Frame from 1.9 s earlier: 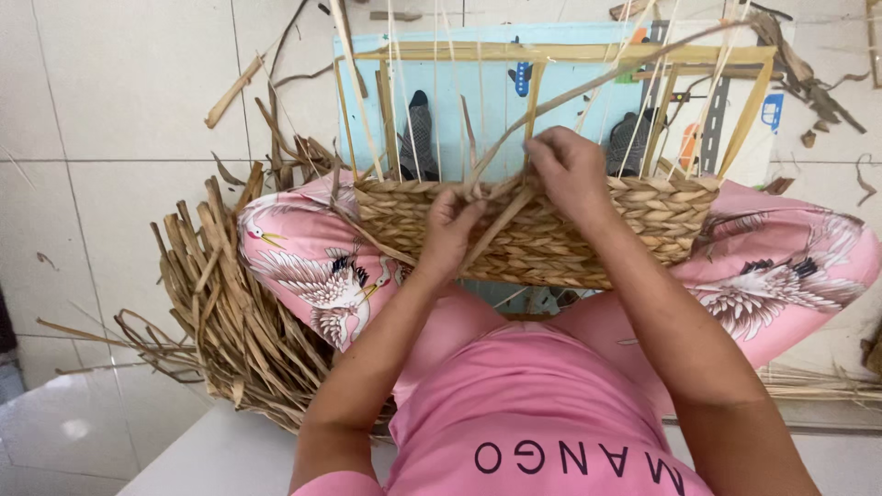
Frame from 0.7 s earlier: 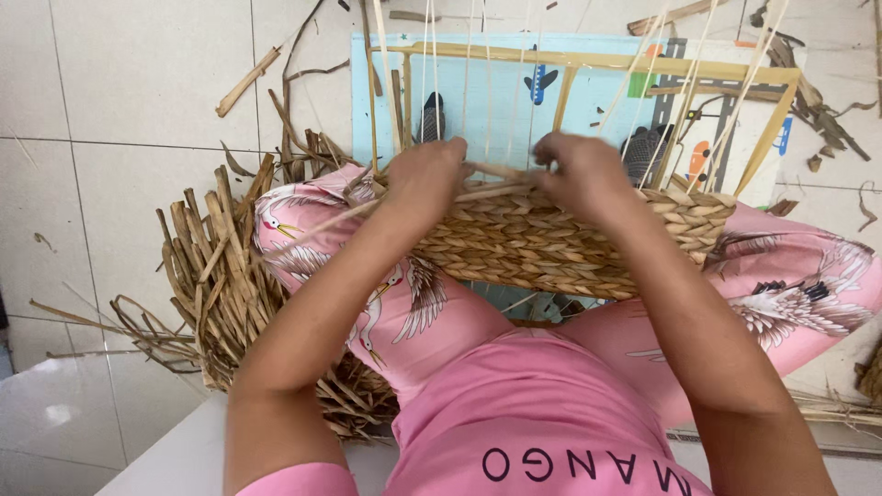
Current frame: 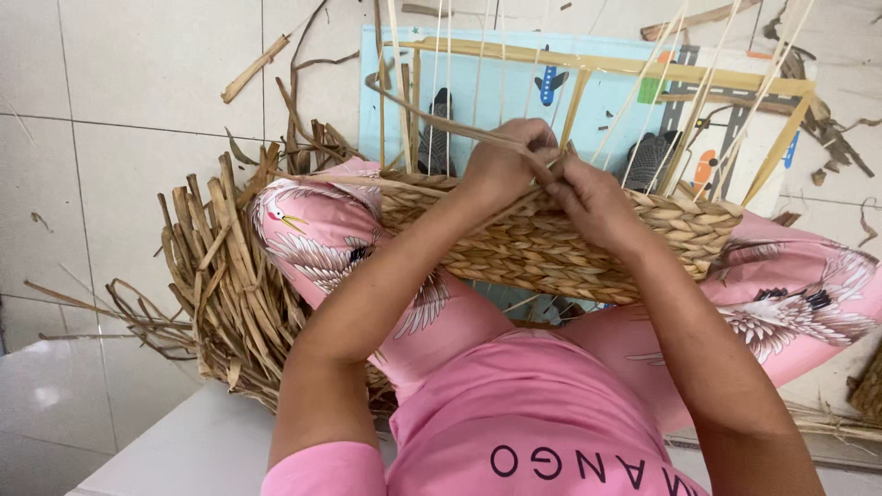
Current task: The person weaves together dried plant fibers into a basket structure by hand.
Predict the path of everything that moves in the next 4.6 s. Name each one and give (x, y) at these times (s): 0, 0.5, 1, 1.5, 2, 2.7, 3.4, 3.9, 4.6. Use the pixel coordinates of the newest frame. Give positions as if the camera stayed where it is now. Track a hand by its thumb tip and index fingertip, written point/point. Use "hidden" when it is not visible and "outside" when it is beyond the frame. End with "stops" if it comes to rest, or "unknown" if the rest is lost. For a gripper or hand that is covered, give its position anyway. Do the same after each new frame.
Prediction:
partly woven basket on frame: (565, 230) (568, 232) (571, 230) (567, 216) (571, 223) (575, 229) (581, 231) (588, 232) (589, 226)
long thin dried fiber strand: (427, 120) (379, 181) (363, 176) (447, 84) (349, 117) (392, 162) (424, 104) (340, 179) (381, 173)
short dried fiber strand: (499, 216) (496, 235) (490, 183) (485, 131) (385, 201) (441, 206) (499, 210) (498, 212) hidden
left hand: (545, 149)/(544, 141) (507, 178)/(500, 158) (484, 181)/(481, 170) (502, 186)/(506, 176) (508, 184)/(517, 197) (482, 180)/(485, 171) (523, 165)/(526, 151) (507, 174)/(504, 153) (481, 177)/(476, 171)
right hand: (552, 180)/(553, 174) (536, 195)/(527, 180) (543, 172)/(540, 167) (520, 173)/(532, 172) (530, 171)/(541, 165) (529, 169)/(527, 162) (536, 188)/(541, 187) (528, 194)/(516, 179) (528, 166)/(536, 155)

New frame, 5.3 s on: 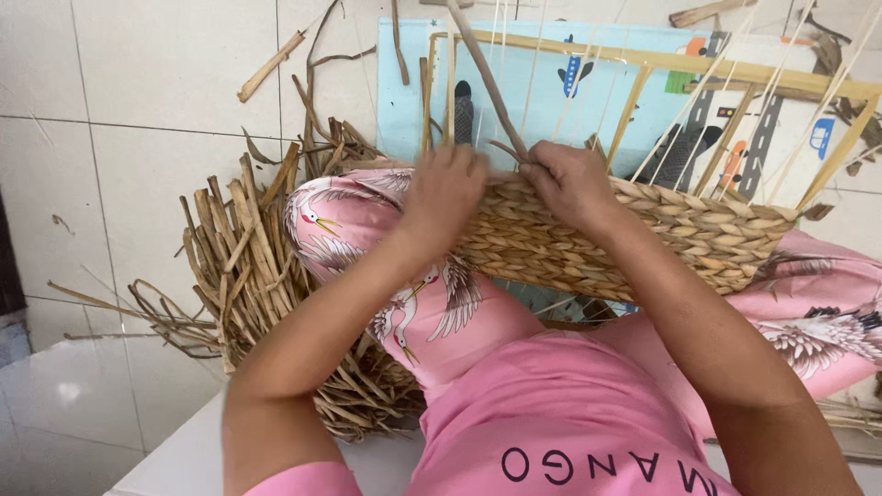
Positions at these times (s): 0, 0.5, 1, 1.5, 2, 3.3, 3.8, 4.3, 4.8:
partly woven basket on frame: (613, 223) (599, 213) (595, 209) (601, 211) (606, 209) (600, 207) (603, 212) (601, 211) (593, 206)
long thin dried fiber strand: (485, 76) (455, 268) (464, 257) (366, 173) (438, 126) (469, 174) (375, 153) (439, 80) (429, 129)
left hand: (474, 178)/(477, 169) (519, 159)/(510, 140) (474, 163)/(476, 147) (469, 180)/(471, 177) (391, 124)/(384, 106) (450, 165)/(454, 158) (458, 157)/(463, 149) (458, 172)/(462, 160) (486, 174)/(478, 168)
right hand: (523, 168)/(533, 167) (528, 186)/(524, 178) (507, 175)/(502, 163) (512, 153)/(511, 146) (494, 164)/(498, 157) (497, 150)/(496, 145) (495, 155)/(493, 147) (488, 157)/(493, 149) (490, 161)/(495, 151)

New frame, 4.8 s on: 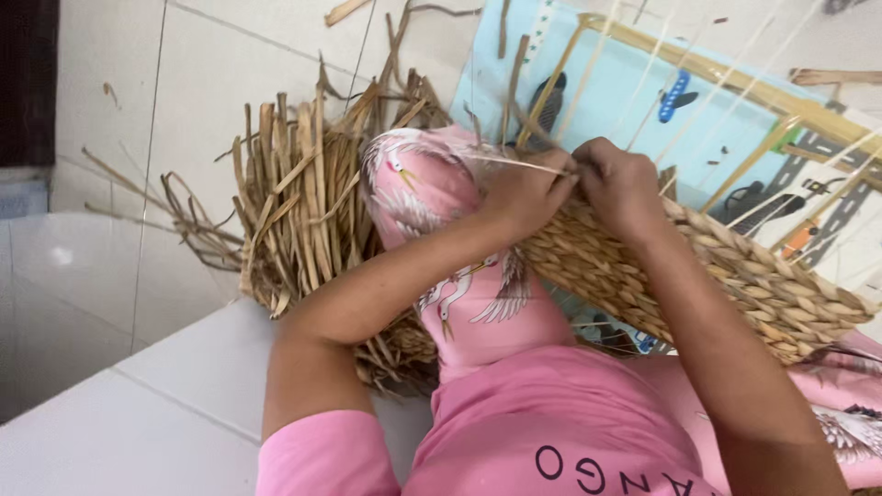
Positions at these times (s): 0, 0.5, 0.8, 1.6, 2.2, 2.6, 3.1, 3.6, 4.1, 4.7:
partly woven basket on frame: (675, 241) (666, 244) (669, 239) (678, 242) (688, 244) (687, 248) (688, 254) stops
long thin dried fiber strand: (524, 121) (485, 136) (487, 133) (460, 114) (461, 119) (488, 82) (451, 124) (500, 97) (464, 131) (480, 75)
long tan dried fiber strand: hidden hidden (301, 142) (392, 155) (391, 136) (397, 136) (406, 140) (476, 147) (433, 143) (434, 140)
left hand: (573, 181)/(565, 173) (404, 86)/(411, 73) (319, 171)/(313, 175) (551, 179)/(560, 131) (552, 165)/(552, 156) (565, 173)/(562, 162) (542, 141)/(544, 138) (460, 51)/(465, 36) (580, 140)/(578, 132) (540, 122)/(537, 69)
right hand: (577, 169)/(585, 160) (606, 156)/(616, 135) (625, 165)/(627, 151) (617, 154)/(620, 134) (583, 189)/(584, 182) (588, 162)/(597, 158) (591, 163)/(603, 159) (559, 165)/(566, 157) (574, 173)/(582, 161) (564, 158)/(568, 151)

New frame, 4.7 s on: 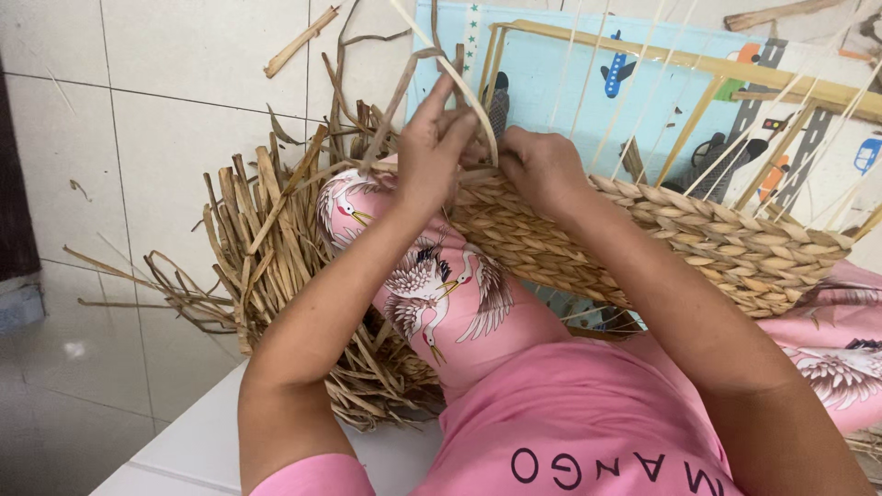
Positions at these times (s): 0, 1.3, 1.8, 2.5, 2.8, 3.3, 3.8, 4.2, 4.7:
partly woven basket on frame: (641, 223) (635, 219) (633, 220) (624, 221) (625, 219) (622, 212) (618, 209) (618, 208) (623, 214)
long thin dried fiber strand: (400, 96) (463, 159) (373, 156) (446, 152) (378, 146) (401, 156) (424, 165) (418, 163) (430, 128)
long tan dried fiber strand: (372, 167) (528, 73) (526, 70) (383, 79) (358, 75) (516, 40) (509, 32) (369, 112) (558, 49)
left hand: (467, 128)/(453, 78) (445, 145)/(451, 139) (447, 151)/(457, 140) (413, 140)/(413, 135) (456, 179)/(455, 161) (466, 101)/(474, 82) (446, 109)/(450, 91) (311, 80)/(318, 80) (476, 135)/(479, 96)
right hand: (501, 156)/(503, 149) (497, 166)/(496, 145) (502, 157)/(505, 141) (479, 160)/(484, 151) (482, 155)/(490, 150) (479, 148)/(480, 143) (480, 160)/(472, 154) (473, 155)/(468, 146) (469, 159)/(463, 130)

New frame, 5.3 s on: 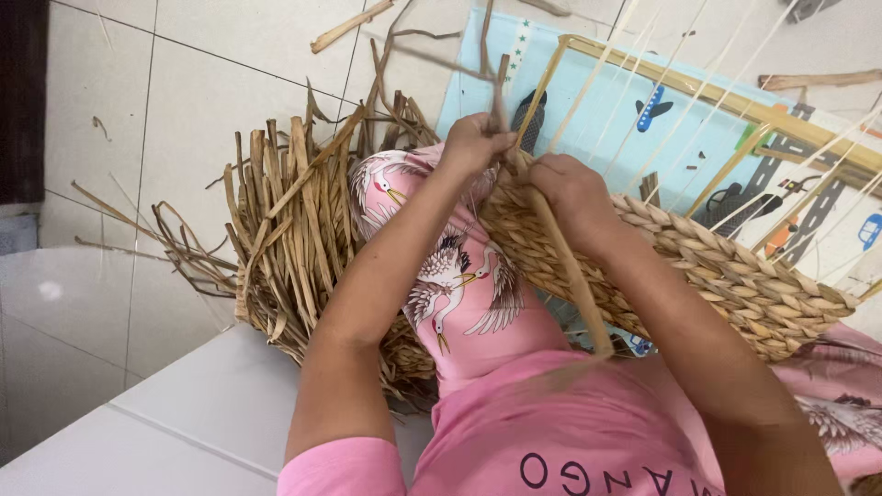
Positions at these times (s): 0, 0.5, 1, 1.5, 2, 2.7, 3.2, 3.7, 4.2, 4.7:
long thin dried fiber strand: (498, 96) (560, 88) hidden hidden hidden hidden hidden (588, 149) (623, 166) hidden
long tan dried fiber strand: (576, 276) (563, 310) (558, 338) (688, 187) (744, 148) (791, 254) (722, 261) (659, 267) (649, 314) (596, 298)
left hand: (514, 131)/(508, 131) (516, 132)/(527, 138) (512, 151)/(501, 138) (539, 152)/(542, 146) (543, 160)/(542, 148) (541, 153)/(535, 151) (550, 172)/(560, 155) (557, 165)/(558, 155) (557, 159)/(560, 154) (563, 148)/(561, 149)
right hand: (530, 191)/(524, 179) (551, 140)/(537, 121) (506, 173)/(513, 162) (557, 219)/(550, 193) (573, 186)/(593, 136) (614, 218)/(615, 202) (576, 194)/(592, 184) (577, 164)/(569, 145) (723, 139)/(751, 110) (588, 193)/(606, 197)

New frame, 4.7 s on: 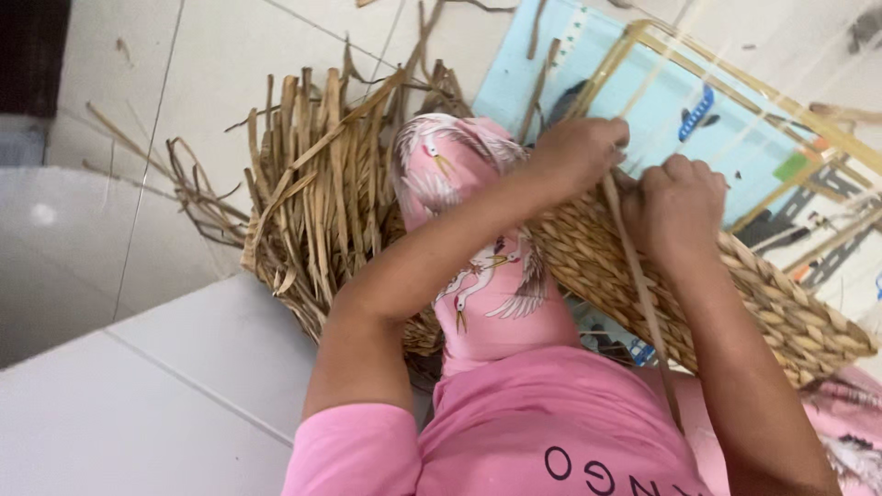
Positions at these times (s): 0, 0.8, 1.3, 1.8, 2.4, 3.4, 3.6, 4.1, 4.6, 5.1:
partly woven basket on frame: (682, 262) (674, 254) (681, 253) (681, 253) (702, 263) (704, 259) (700, 255) stops
long tan dried fiber strand: (642, 292) (658, 315) (658, 315) (658, 315) (684, 323) (687, 165) (810, 123) (804, 208) (824, 243) (845, 279)
wide flat dried fiber strand: hidden (377, 245) (507, 207) (728, 220) (774, 254) (665, 209) (629, 184) (665, 248) (672, 251) (633, 313)
left hand: (611, 139)/(608, 140) (389, 225)/(393, 218) (426, 173)/(427, 167) (574, 178)/(574, 166) (605, 153)/(605, 151) (621, 176)/(622, 166) (627, 157)/(623, 149) (624, 157)/(630, 156) (634, 153)/(648, 143) (636, 166)/(643, 163)
right hand: (631, 188)/(649, 194) (600, 218)/(604, 203) (634, 262)/(623, 249) (742, 241)/(752, 209) (649, 178)/(655, 174) (693, 180)/(702, 180) (644, 182)/(652, 179) (668, 189)/(658, 181) (679, 206)/(685, 197) (625, 195)/(632, 196)

